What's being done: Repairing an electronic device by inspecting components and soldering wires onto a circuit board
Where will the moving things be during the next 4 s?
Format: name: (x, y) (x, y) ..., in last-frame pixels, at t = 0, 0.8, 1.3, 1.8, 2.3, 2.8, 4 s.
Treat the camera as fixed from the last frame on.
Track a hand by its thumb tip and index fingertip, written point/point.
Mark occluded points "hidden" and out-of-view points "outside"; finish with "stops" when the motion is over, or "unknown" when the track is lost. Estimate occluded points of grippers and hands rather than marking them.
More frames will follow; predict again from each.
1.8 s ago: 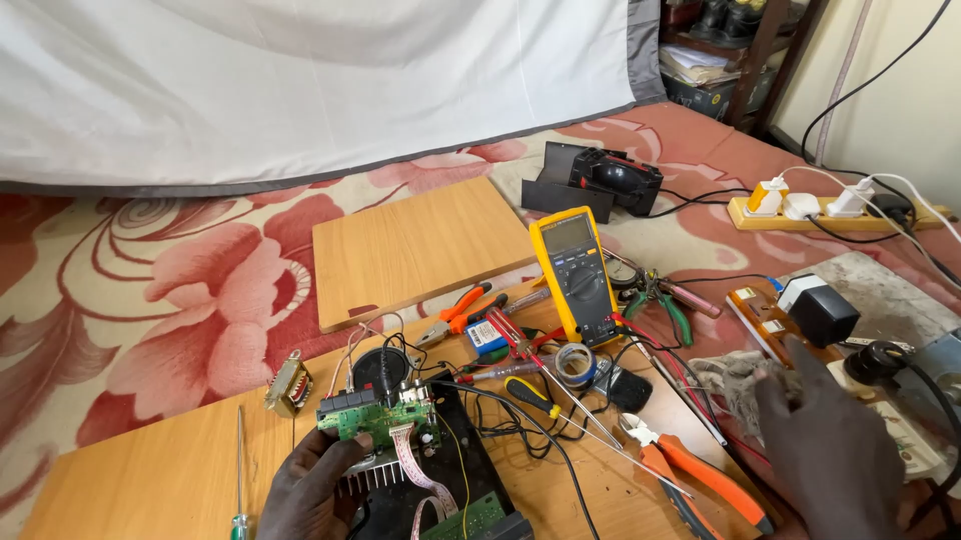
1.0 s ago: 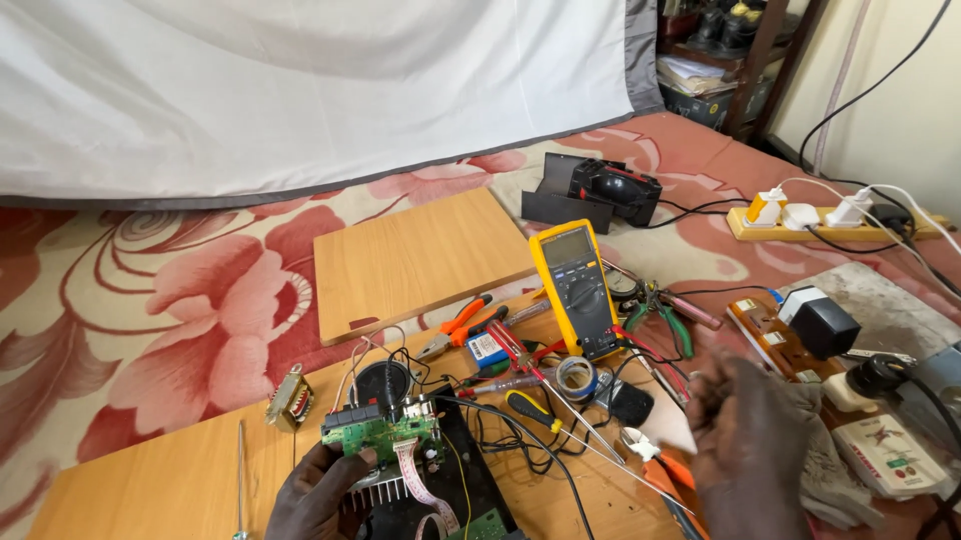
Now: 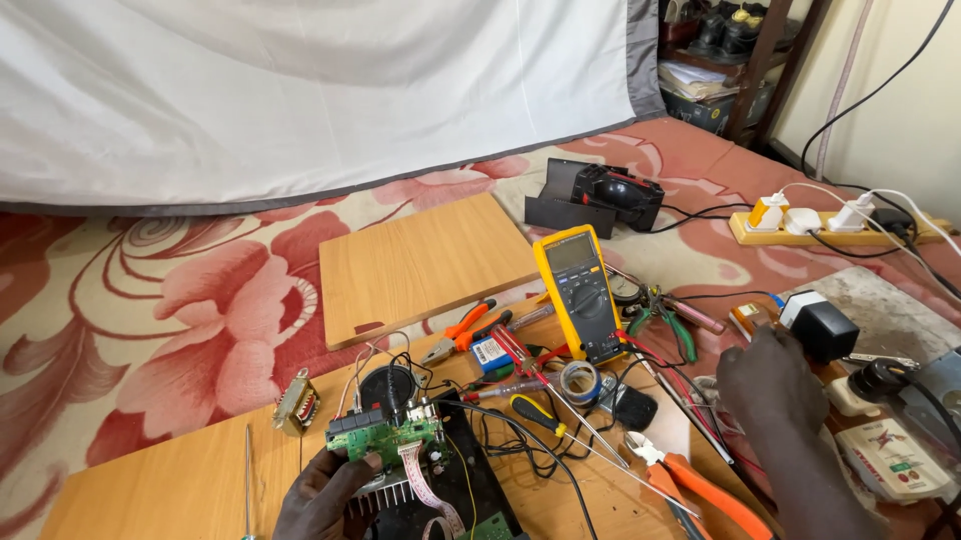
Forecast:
green circuit board with heatsink: (389, 442) (388, 442) (388, 444) (386, 443) (390, 442) (392, 444) (395, 461)
left hand: (377, 453)/(377, 432) (376, 452)/(364, 445) (377, 455)/(370, 441) (375, 455)/(368, 445) (380, 453)/(363, 459) (386, 451)/(374, 455) (346, 429)/(380, 425)
right hand: (735, 346)/(756, 343) (724, 366)/(749, 353) (727, 369)/(757, 350) (715, 360)/(755, 330) (464, 410)/(466, 409) (445, 436)/(451, 424) (446, 450)/(448, 439)

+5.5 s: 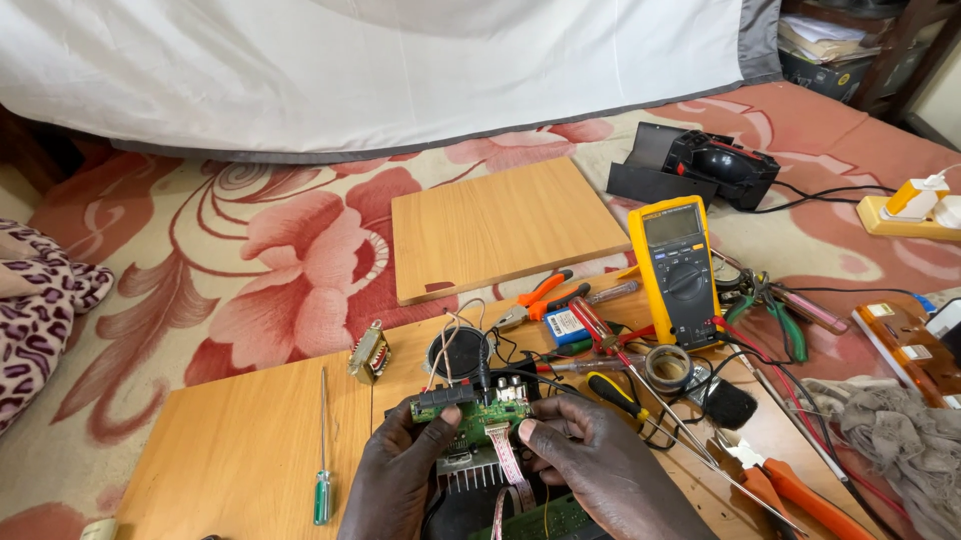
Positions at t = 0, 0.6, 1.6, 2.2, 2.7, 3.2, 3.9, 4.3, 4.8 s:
black amplifier chassis with knobs: (503, 509) (503, 509) (504, 538) outside outside outside stops
left hand: (455, 410)/(461, 388) (447, 405)/(463, 395) (505, 500)/(427, 379) (499, 479)/(428, 371) (494, 487)/(429, 377) (499, 485)/(429, 375) (501, 482)/(426, 374) (496, 483)/(427, 375) (493, 483)/(429, 376)
right hand: (525, 422)/(520, 415) (527, 420)/(522, 417) (532, 421)/(536, 400) (530, 421)/(529, 402) (556, 423)/(560, 405) outside/(538, 518) outside/(534, 532) stops

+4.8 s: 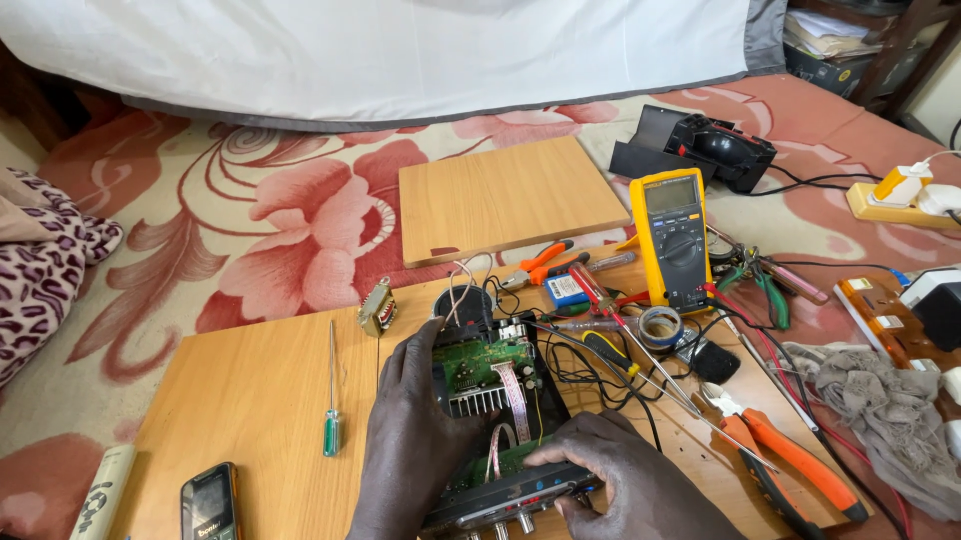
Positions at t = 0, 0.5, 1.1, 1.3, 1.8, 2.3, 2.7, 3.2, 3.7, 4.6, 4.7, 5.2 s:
right hand: (568, 501)/(529, 468) (565, 504)/(532, 467) (550, 460)/(546, 447) (583, 412)/(573, 416) (628, 497)/(635, 461) (576, 508)/(622, 405) (584, 499)/(601, 410) (584, 490)/(602, 420) (585, 492)/(592, 431) (583, 494)/(588, 441) stops

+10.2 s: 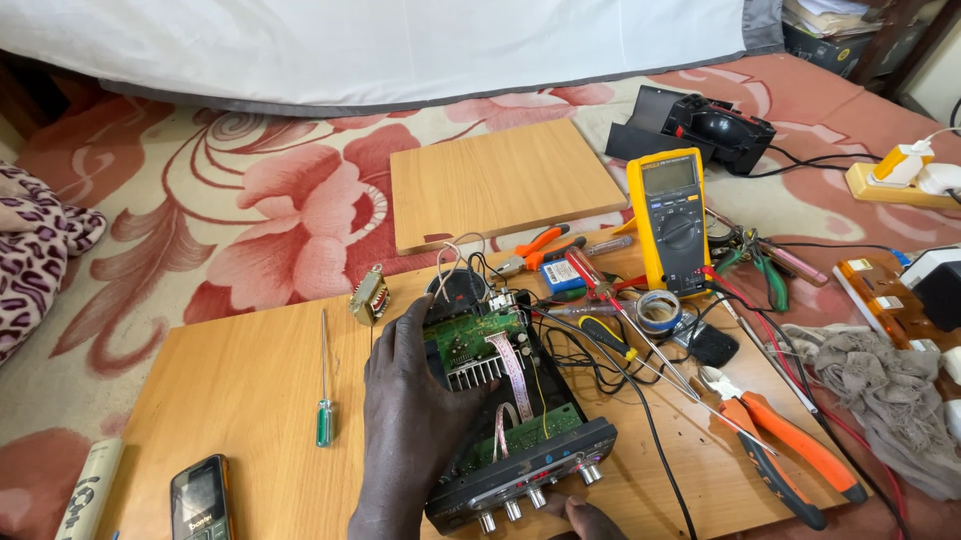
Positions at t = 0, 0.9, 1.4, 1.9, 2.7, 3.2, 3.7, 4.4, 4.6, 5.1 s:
green circuit board with heatsink: (473, 339) (465, 328) (459, 319) (459, 320) (463, 322) (467, 323) (473, 326) (468, 320) stops
black amplifier chassis with knobs: (508, 429) (501, 421) (499, 408) (499, 408) (501, 413) (505, 419) (508, 421) (506, 406) stops
left hand: (495, 388)/(430, 298) (488, 378)/(423, 291) (482, 365)/(419, 293) (482, 364)/(422, 293) (486, 366)/(420, 292) (488, 370)/(424, 289) (493, 373)/(429, 287) (491, 369)/(429, 283) stops

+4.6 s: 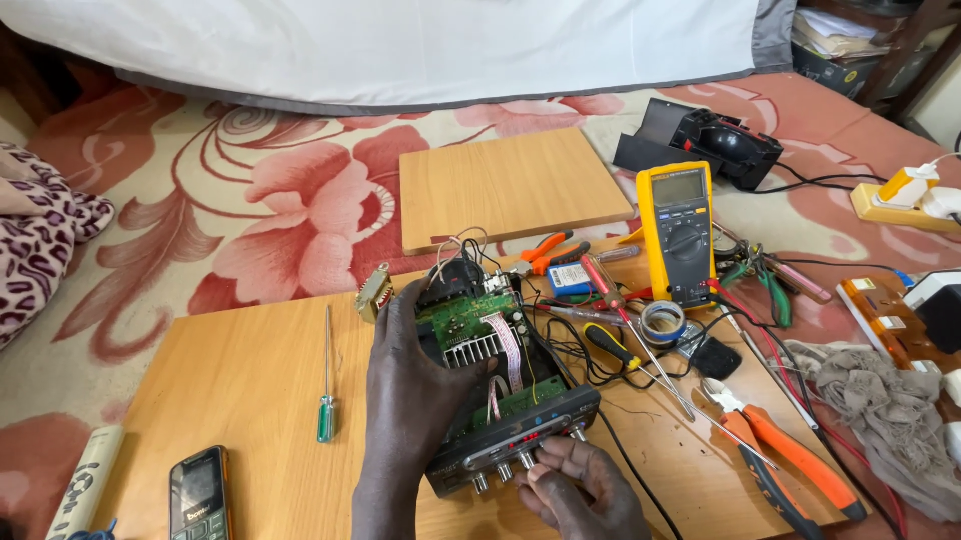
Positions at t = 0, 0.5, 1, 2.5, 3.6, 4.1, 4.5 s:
right hand: (539, 466)/(544, 446) (525, 483)/(511, 489) (509, 467)/(503, 481) (510, 468)/(505, 494) (508, 468)/(488, 500) (508, 471)/(494, 495) (518, 462)/(489, 497)

